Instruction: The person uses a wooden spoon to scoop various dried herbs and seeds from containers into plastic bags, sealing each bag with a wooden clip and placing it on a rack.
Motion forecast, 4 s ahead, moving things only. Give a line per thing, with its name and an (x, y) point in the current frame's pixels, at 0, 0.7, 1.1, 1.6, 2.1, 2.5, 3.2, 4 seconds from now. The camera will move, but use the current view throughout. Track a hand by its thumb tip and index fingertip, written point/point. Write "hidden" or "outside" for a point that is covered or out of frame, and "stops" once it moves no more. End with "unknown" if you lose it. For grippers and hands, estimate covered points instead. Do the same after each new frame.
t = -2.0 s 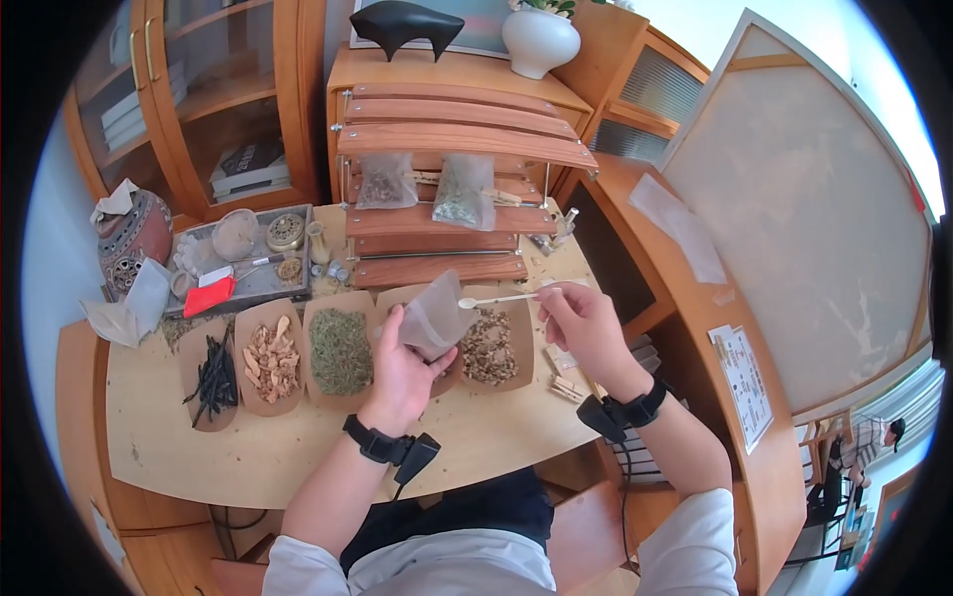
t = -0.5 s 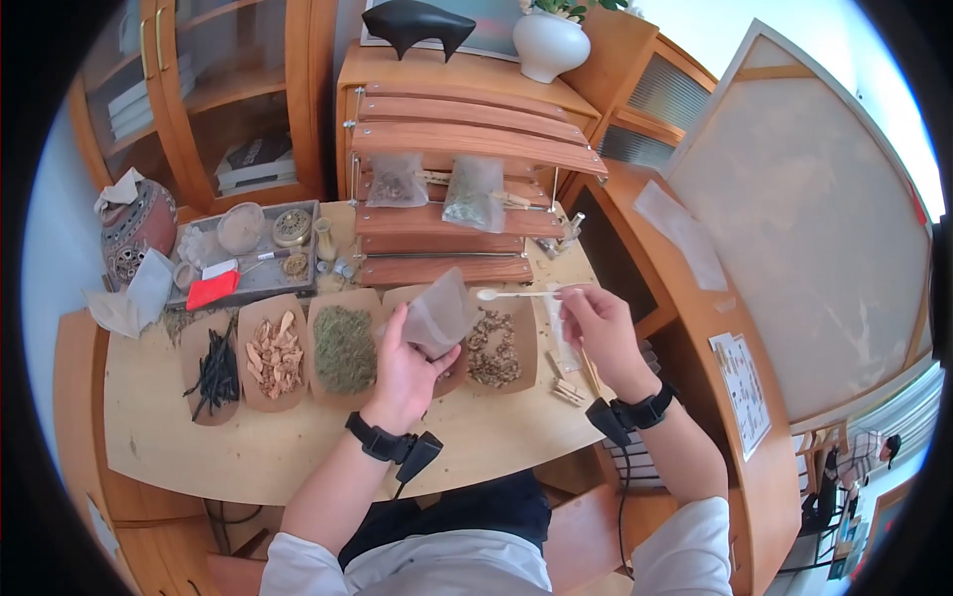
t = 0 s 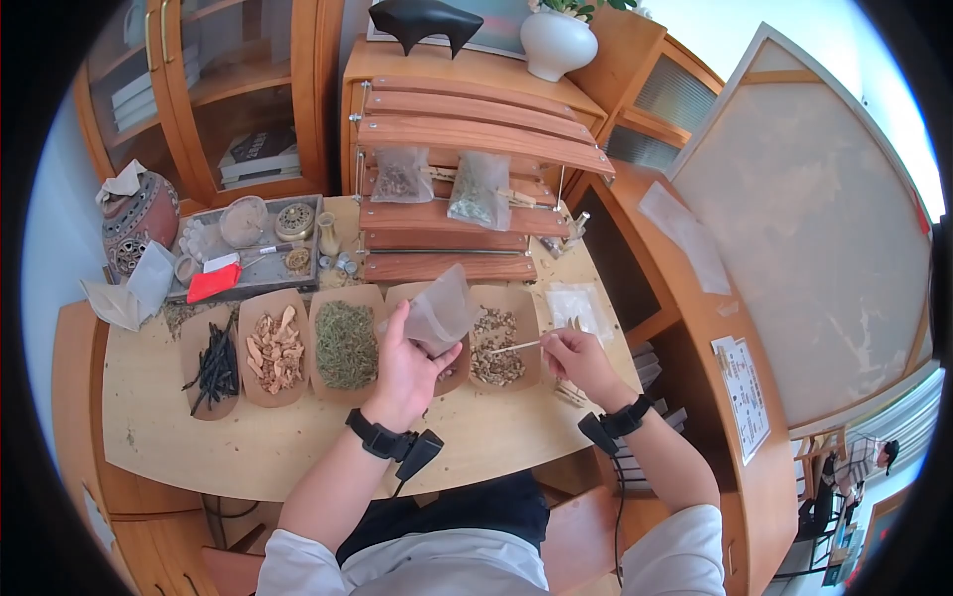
small pale wooden spoon: (515, 347) (526, 318) (526, 300) (514, 359) (525, 315) (530, 299) (513, 357) (534, 309)
right hand: (545, 340)/(542, 354) (564, 319)/(560, 330) (573, 299)/(561, 308) (545, 352)/(540, 362) (568, 316)/(564, 328) (575, 301)/(565, 310) (547, 352)/(540, 360) (579, 319)/(567, 324)

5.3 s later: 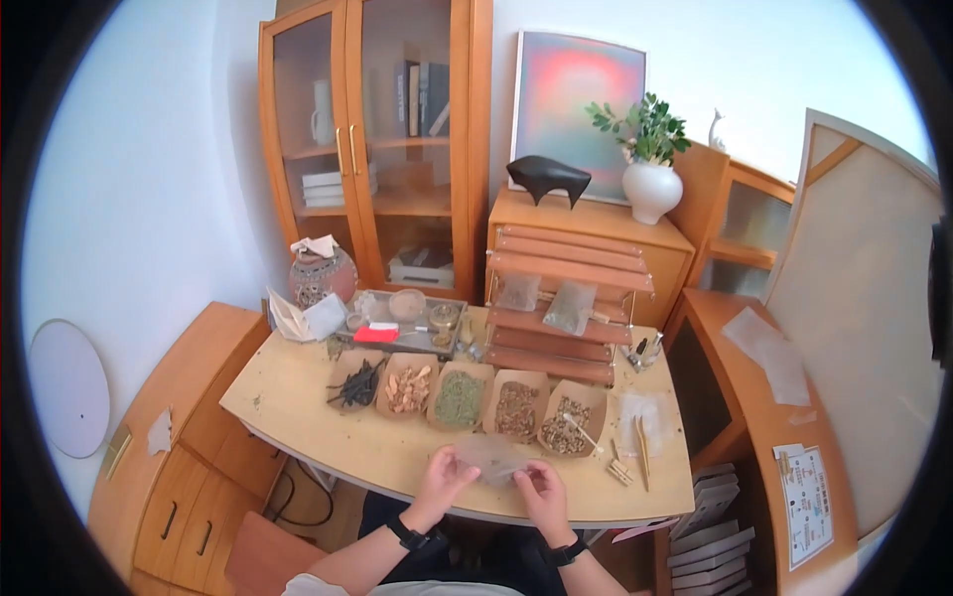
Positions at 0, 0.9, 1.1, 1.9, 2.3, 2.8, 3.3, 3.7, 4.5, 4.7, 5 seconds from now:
translucent bag of brown herb bits: (493, 457) (485, 485) (477, 489) (481, 480) (482, 482) (491, 472) (473, 471) (468, 470) (464, 461) stops
wooden clip: (616, 475) (616, 475) (616, 475) (616, 475) (616, 475) (616, 475) (616, 475) (610, 479) (526, 466) (521, 462) (518, 463)
right hand: (519, 474)/(523, 471) (513, 479)/(505, 472) (506, 483)/(500, 476) (509, 476)/(504, 474) (505, 480)/(503, 473) (510, 475)/(511, 471) (570, 479)/(576, 469) (610, 484)/(616, 475) (517, 470)/(522, 463) stops

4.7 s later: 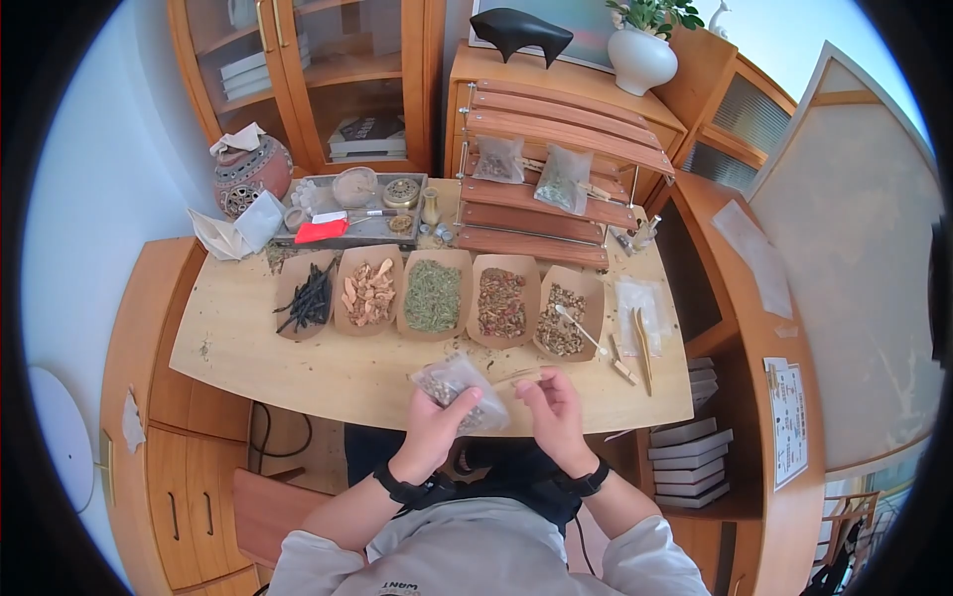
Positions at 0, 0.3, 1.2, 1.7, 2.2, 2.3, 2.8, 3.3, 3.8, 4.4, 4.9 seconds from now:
translucent bag of brown herb bits: (459, 390) (458, 389) (452, 390) (458, 393) (517, 327) (525, 294) (484, 225) (480, 226) (481, 220) stops
wooden clip: (520, 375) (517, 377) (501, 390) (498, 384) (559, 330) (565, 294) hidden hidden hidden (517, 216) (517, 216)
left hand: (476, 391)/(465, 375) (475, 389)/(466, 374) (470, 391)/(458, 372) (468, 391)/(459, 368) (434, 379)/(430, 364) (425, 379)/(418, 367) (426, 391)/(417, 377) (428, 391)/(420, 378) (431, 391)/(423, 378) (430, 386)/(424, 375) (390, 359)/(378, 342)
right hand: (521, 386)/(526, 377) (520, 388)/(524, 380) (511, 397)/(513, 389) (499, 409)/(494, 390) (542, 347)/(532, 351) (547, 307)/(537, 313) (491, 240)/(506, 235) (496, 249)/(503, 241) (500, 231)/(503, 228) (559, 375)/(555, 379) (575, 391)/(570, 394)

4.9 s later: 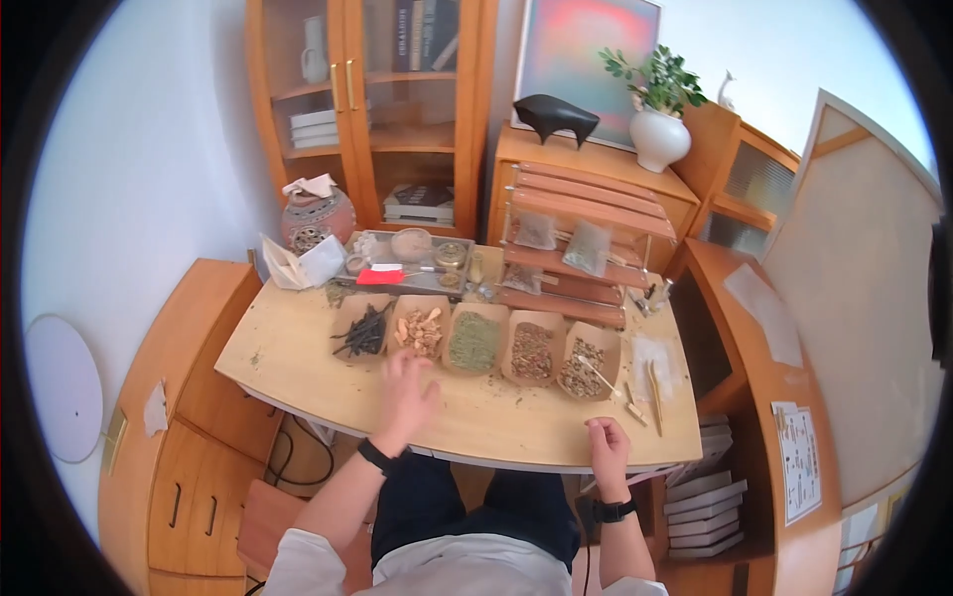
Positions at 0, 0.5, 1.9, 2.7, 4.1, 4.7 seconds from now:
translucent bag for root slices: (652, 365) (652, 365) (663, 353) (489, 385) (472, 408) (509, 457)
left hand: (436, 383)/(428, 366) (429, 368)/(428, 361) (459, 408)/(453, 398) (497, 427)/(494, 416) (499, 434)/(495, 427) (501, 488)/(527, 448)
right hand: (591, 423)/(587, 426) (597, 429)/(592, 427) (676, 382)/(678, 386) (517, 413)/(519, 410) (511, 425)/(510, 418) (522, 447)/(519, 436)

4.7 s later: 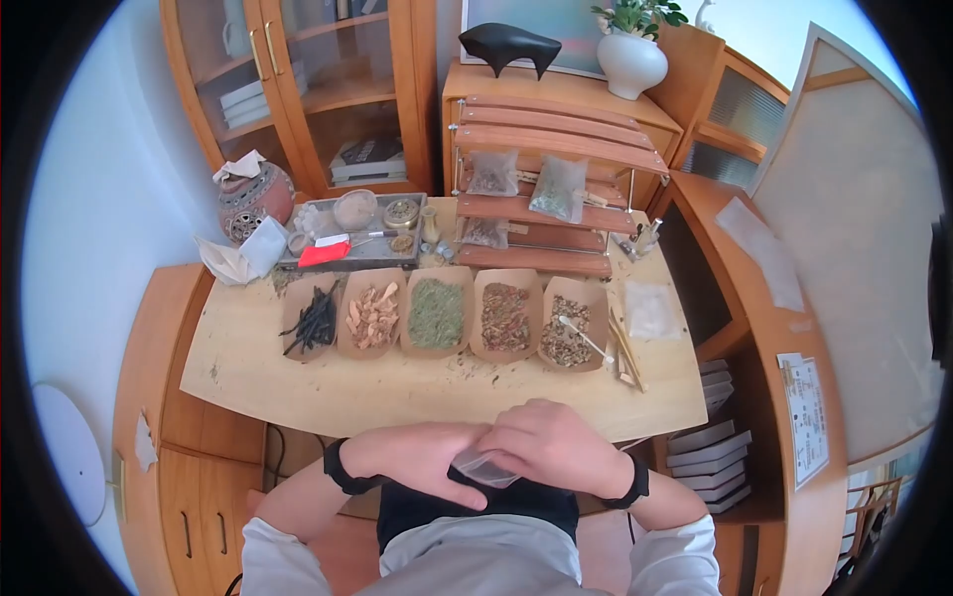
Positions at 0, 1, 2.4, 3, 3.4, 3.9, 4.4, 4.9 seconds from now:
translucent bag for root slices: (487, 465) (303, 264) (286, 315) (296, 297) (306, 289) (278, 302) (267, 304) (268, 305)
bamboo tongs: (625, 350) (624, 335) (374, 305) (364, 259) (332, 268) (335, 250) (370, 323) (370, 337)
left hand: (480, 509)/(506, 453) (331, 268)/(297, 234) (305, 327)/(281, 289) (314, 308)/(286, 270) (326, 298)/(302, 262) (278, 283)/(280, 259) (273, 293)/(270, 267) (278, 297)/(273, 270)
right hand: (499, 459)/(493, 447) (634, 357)/(640, 352) (377, 304)/(390, 301) (374, 264)/(382, 263) (345, 271)/(354, 280) (345, 263)/(359, 263) (379, 316)/(389, 312) (386, 334)/(394, 332)

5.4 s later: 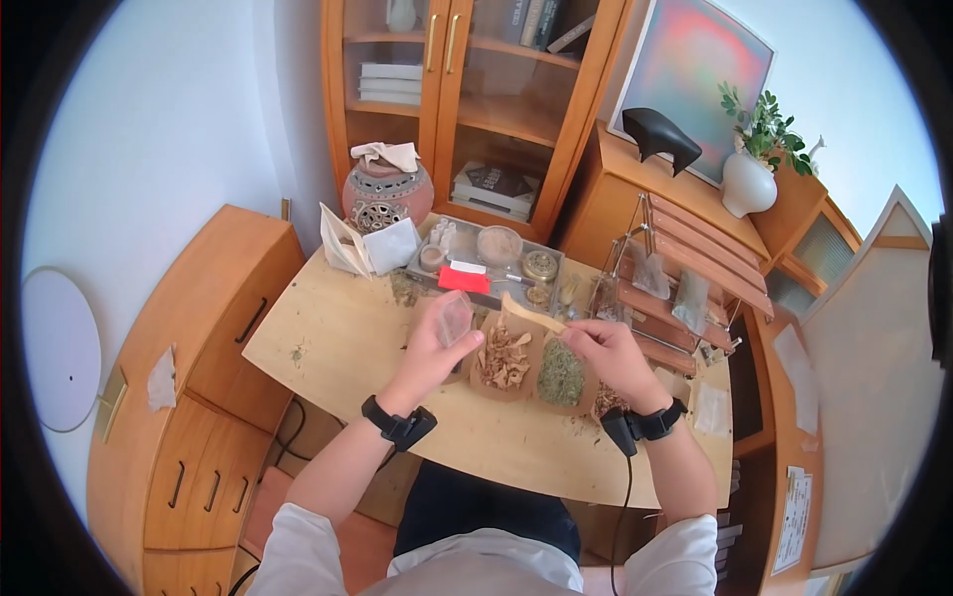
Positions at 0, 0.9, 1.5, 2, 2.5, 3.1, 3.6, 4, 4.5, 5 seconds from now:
translucent bag for root slices: (453, 322) (458, 324) (459, 322) (466, 325) (451, 323) (455, 323) (466, 328) (460, 328) (458, 325) (474, 327)
bamboo tongs: (536, 316) (541, 347) (540, 306) (511, 319) (535, 368) (538, 332) (527, 316) (531, 354) (540, 339) (515, 329)
left hand: (477, 336)/(461, 295) (484, 337)/(465, 297) (486, 336)/(464, 295) (490, 335)/(464, 291) (481, 334)/(453, 294) (483, 336)/(456, 294) (492, 342)/(465, 298) (488, 341)/(462, 298) (486, 338)/(460, 297) (499, 341)/(475, 298)
right hand: (566, 336)/(559, 333) (559, 353)/(567, 359) (563, 328)/(560, 328) (543, 346)/(545, 337) (561, 374)/(566, 376) (566, 346)/(564, 344) (558, 343)/(557, 339) (558, 365)/(564, 365) (567, 348)/(570, 346) (553, 344)/(551, 340)

